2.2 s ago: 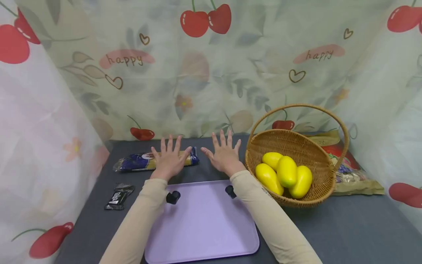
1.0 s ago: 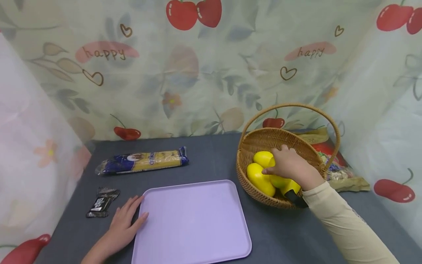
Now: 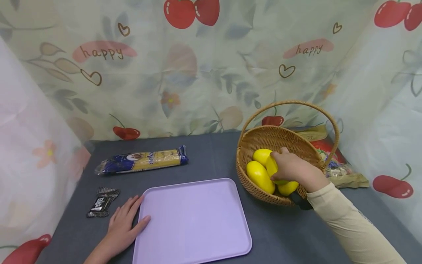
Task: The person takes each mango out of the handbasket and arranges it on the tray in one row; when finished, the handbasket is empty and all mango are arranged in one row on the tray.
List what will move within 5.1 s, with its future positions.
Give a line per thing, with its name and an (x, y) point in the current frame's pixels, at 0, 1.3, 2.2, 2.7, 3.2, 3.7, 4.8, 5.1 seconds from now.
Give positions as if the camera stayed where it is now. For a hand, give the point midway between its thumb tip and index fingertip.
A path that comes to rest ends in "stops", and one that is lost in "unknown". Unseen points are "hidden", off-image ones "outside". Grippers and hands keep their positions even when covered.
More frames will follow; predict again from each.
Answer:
yellow mango: (276, 169) (270, 158) (205, 179) (171, 195) (158, 205) (155, 207) stops
right hand: (268, 165) (263, 158) (203, 179) (171, 192) (159, 199) (158, 201) stops

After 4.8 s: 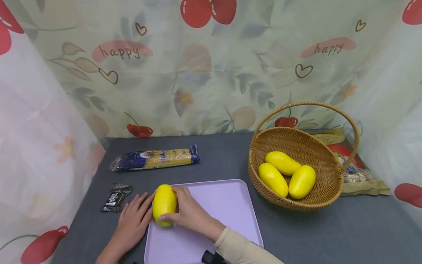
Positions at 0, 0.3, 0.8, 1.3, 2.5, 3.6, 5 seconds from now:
yellow mango: (273, 180) (273, 180) (273, 180) (273, 180) (272, 179) (272, 180) (281, 165)
right hand: (168, 199) (168, 199) (168, 199) (190, 192) (264, 169) (263, 170) (272, 154)

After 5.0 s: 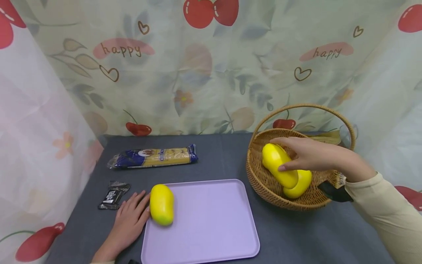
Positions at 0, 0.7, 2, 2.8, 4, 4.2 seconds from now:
yellow mango: (280, 165) (245, 186) (190, 199) (186, 201) stops
right hand: (270, 155) (237, 174) (189, 187) (187, 192) (188, 192) (190, 193)

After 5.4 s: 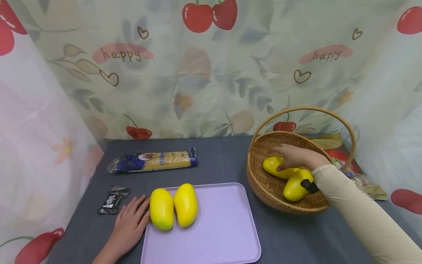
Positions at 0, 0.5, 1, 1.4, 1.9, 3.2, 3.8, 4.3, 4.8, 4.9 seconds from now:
yellow mango: (279, 167) (279, 167) (278, 167) (278, 167) (274, 159) (276, 157) (253, 172) (224, 193) (215, 202) (215, 201)

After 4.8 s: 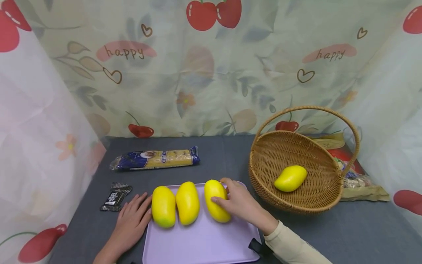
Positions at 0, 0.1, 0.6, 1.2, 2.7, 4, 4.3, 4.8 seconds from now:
right hand: (216, 187) (216, 186) (214, 190) (213, 190) (219, 188) (286, 159) (287, 163) (281, 168)

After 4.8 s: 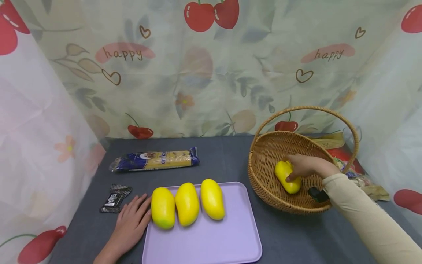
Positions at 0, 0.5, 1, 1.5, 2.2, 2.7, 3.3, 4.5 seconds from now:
yellow mango: (288, 177) (287, 177) (288, 177) (287, 177) (285, 173) (282, 167) (268, 172) (237, 198)
right hand: (280, 169) (280, 168) (279, 168) (279, 169) (277, 165) (274, 160) (261, 163) (232, 190)

